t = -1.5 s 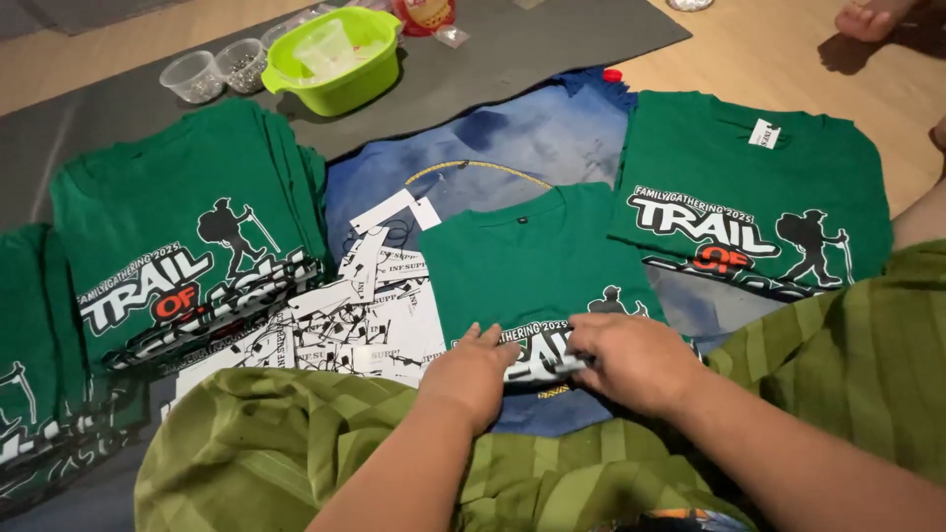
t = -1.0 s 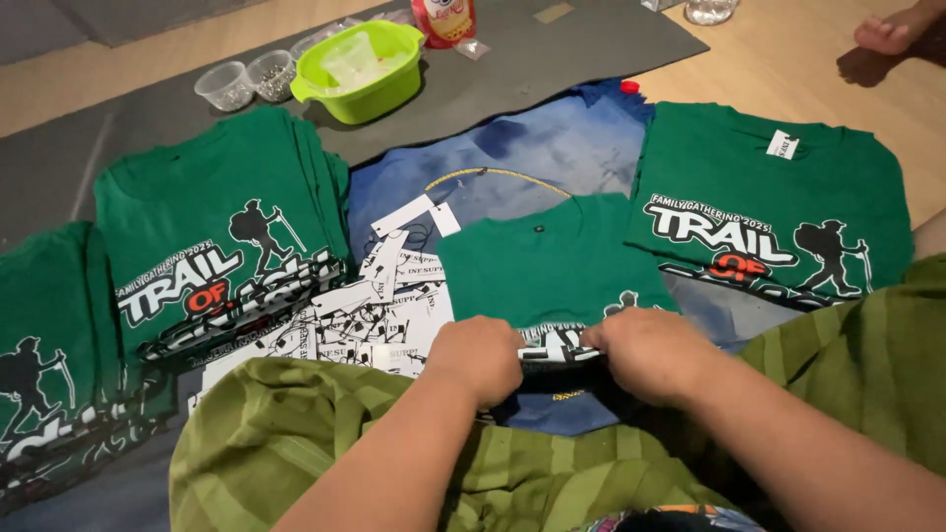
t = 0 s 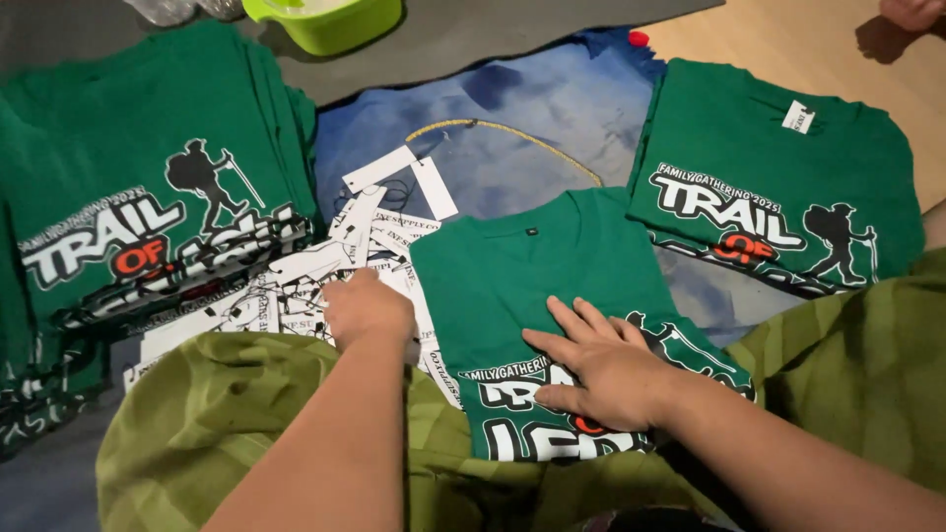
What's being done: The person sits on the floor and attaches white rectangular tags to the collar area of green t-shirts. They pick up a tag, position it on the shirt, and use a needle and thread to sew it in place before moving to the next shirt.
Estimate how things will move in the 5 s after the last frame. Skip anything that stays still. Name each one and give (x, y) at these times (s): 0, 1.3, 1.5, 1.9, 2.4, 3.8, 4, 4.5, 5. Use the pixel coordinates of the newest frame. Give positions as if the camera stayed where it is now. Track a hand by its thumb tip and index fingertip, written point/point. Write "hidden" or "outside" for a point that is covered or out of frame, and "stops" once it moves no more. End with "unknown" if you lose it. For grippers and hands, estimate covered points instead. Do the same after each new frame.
white hang tag with black string: hidden hidden hidden hidden hidden (536, 324) (559, 318) (555, 329) (549, 325)
left hand: (388, 300)/(370, 276) (325, 299)/(289, 312) (324, 295)/(277, 315) (309, 315)/(302, 320) (361, 264)/(364, 259) (528, 340)/(530, 340) (522, 338)/(528, 336) (536, 342)/(534, 339) (534, 347)/(530, 331)
right hand: (538, 394)/(533, 338) (532, 397)/(531, 340) (532, 394)/(529, 337) (537, 394)/(536, 339) (536, 395)/(536, 338) (554, 342)/(536, 326) (574, 336)/(565, 329) (555, 347)/(539, 334) (557, 339)/(540, 328)

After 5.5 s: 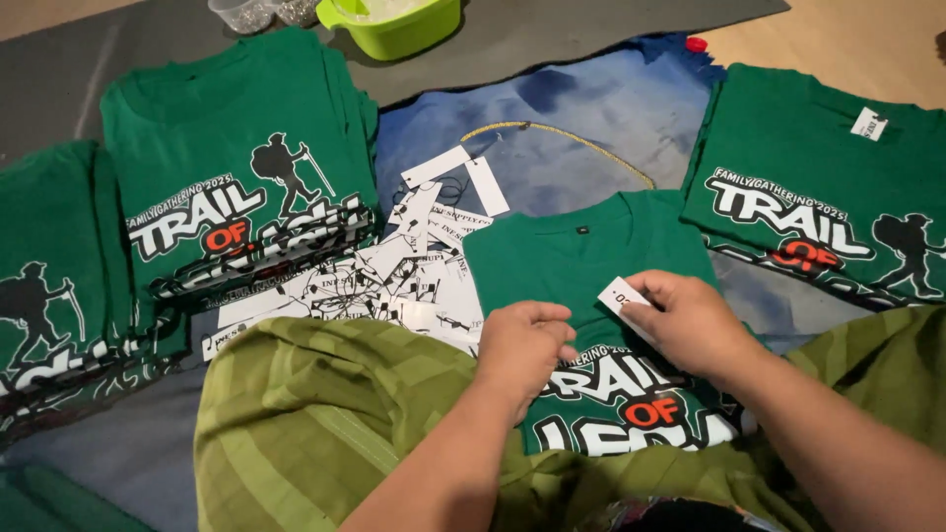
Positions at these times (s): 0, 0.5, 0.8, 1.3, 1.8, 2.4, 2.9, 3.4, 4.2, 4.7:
white hang tag with black string: (627, 303) (652, 320) (624, 288) (656, 324) (658, 324) (686, 293) (609, 331) (603, 323) (599, 328) (594, 330)
left hand: (560, 331)/(565, 317) (550, 335)/(558, 326) (564, 340)/(568, 335) (530, 313)/(538, 314) (543, 310)/(544, 317) (524, 286)/(522, 294) (558, 306)/(552, 308) (553, 309)/(562, 309) (553, 317)/(563, 317) (561, 319)/(571, 320)
right hand: (630, 315)/(619, 296) (588, 354)/(572, 329) (593, 333)/(587, 333) (678, 291)/(681, 298) (674, 295)/(682, 286) (678, 285)/(679, 272) (600, 327)/(594, 317) (605, 320)/(585, 296) (602, 330)/(581, 301) (597, 332)/(573, 306)

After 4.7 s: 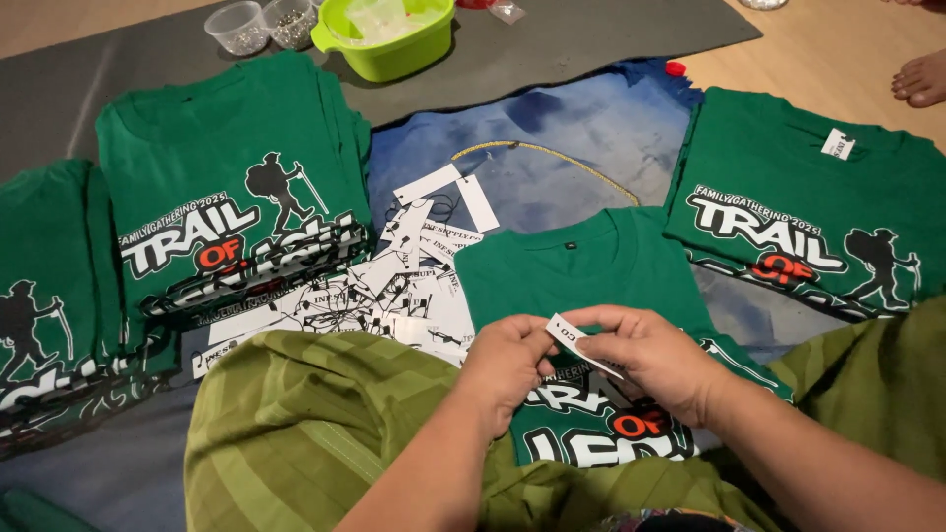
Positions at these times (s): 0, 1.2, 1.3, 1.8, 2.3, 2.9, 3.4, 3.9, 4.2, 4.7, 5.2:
white hang tag with black string: (582, 344) (566, 350) (569, 348) (635, 313) (663, 311) (666, 313) (664, 277) (663, 248) (663, 246) (660, 243) (652, 245)
left hand: (550, 333)/(560, 334) (537, 332)/(548, 334) (513, 318)/(529, 314) (524, 312)/(531, 309) (563, 337)/(563, 333) (562, 335)/(561, 347) (563, 292)/(566, 309) (568, 268)/(566, 240) (564, 263)/(573, 247) (570, 260)/(560, 238) (577, 263)/(553, 234)
right hand: (585, 347)/(561, 320) (583, 364)/(561, 334) (589, 364)/(571, 336) (638, 325)/(625, 277) (569, 354)/(556, 339) (578, 349)/(565, 341) (613, 309)/(610, 312) (601, 267)/(603, 267) (601, 264)/(603, 261) (605, 256)/(607, 257) (590, 261)/(589, 260)

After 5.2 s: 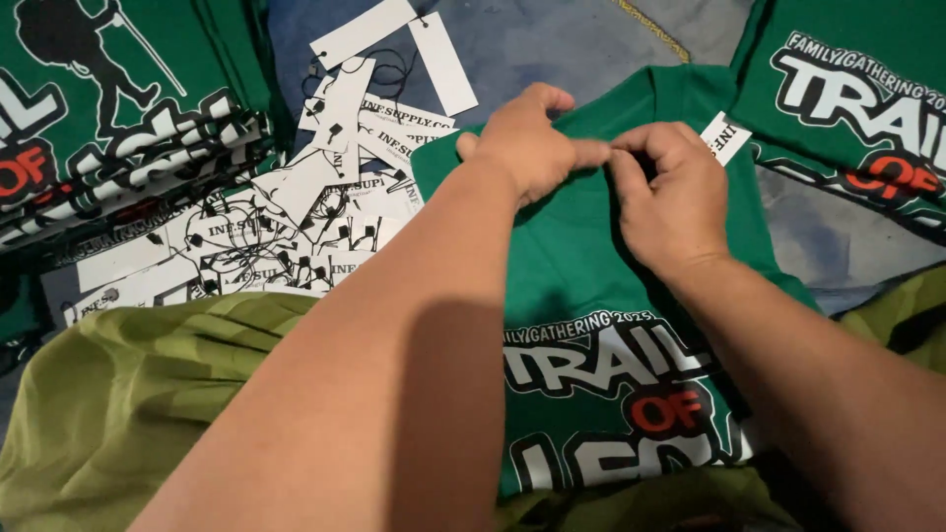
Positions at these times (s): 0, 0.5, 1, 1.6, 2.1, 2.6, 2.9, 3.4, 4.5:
left hand: (599, 160)/(567, 108) (563, 139)/(576, 115) (579, 168)/(573, 121) (587, 166)/(575, 120) (583, 169)/(576, 119) (580, 171)/(575, 123) (573, 171)/(573, 118) (577, 164)/(581, 116) (575, 156)/(572, 111)
right hand: (620, 159)/(618, 158) (611, 161)/(609, 162) (610, 160)/(612, 159) (611, 158)/(613, 157) (609, 157)/(609, 157) (606, 159)/(606, 159) (607, 159)/(606, 157) (605, 157)/(605, 155) (589, 162)/(585, 140)

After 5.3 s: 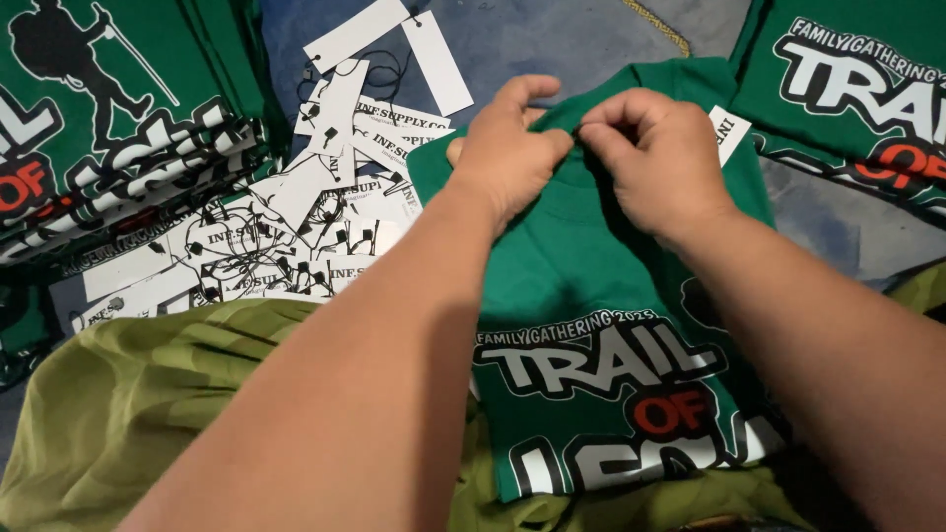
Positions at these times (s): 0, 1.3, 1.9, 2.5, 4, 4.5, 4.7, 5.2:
white hang tag with black string: (727, 132) (718, 140) (711, 147) (708, 145) stops
left hand: (556, 150)/(556, 89) (565, 152)/(568, 143) (570, 155)/(565, 161) (566, 135)/(564, 158) (560, 128)/(558, 151) (556, 133)/(557, 156) (559, 132)/(562, 149) (559, 137)/(561, 148)
right hand: (595, 137)/(590, 136) (585, 147)/(582, 147) (590, 138)/(590, 142) (583, 151)/(583, 156) (583, 141)/(587, 154) stops

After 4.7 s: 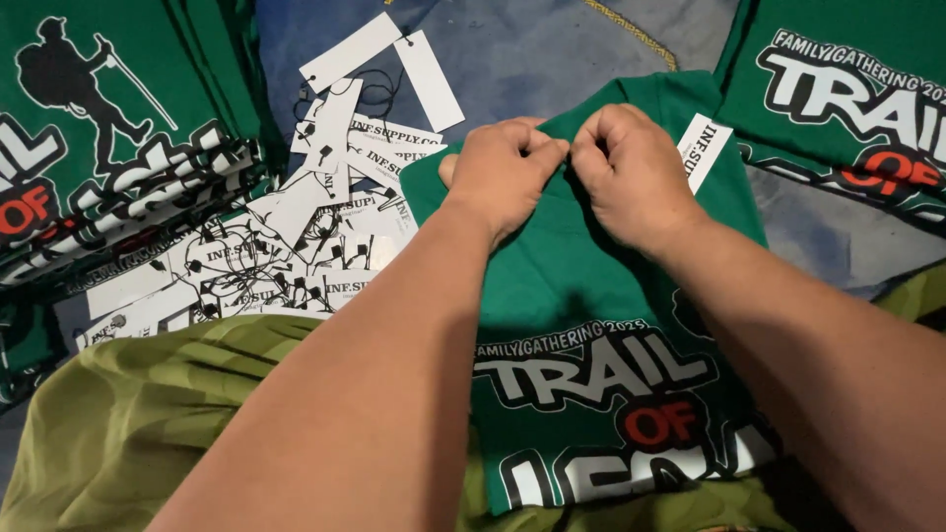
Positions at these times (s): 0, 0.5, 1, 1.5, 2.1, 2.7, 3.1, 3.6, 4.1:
white hang tag with black string: (702, 151) (702, 149) (702, 148) (702, 149) (700, 149) (697, 148) (699, 143) (633, 175) (632, 177)
left hand: (555, 143)/(560, 159) (556, 147)/(559, 157) (568, 144)/(557, 160) (553, 149)/(551, 167) (552, 144)/(559, 172) (548, 154)/(553, 172) (544, 136)/(549, 123) (447, 176)/(451, 185) (510, 245)/(511, 234)
right hand: (582, 150)/(586, 160) (581, 146)/(584, 158) (587, 146)/(582, 154) (581, 151)/(580, 156) (580, 149)/(580, 155) (573, 150)/(575, 155) (573, 149)/(577, 154) (623, 227)/(648, 159) (641, 231)/(672, 159)

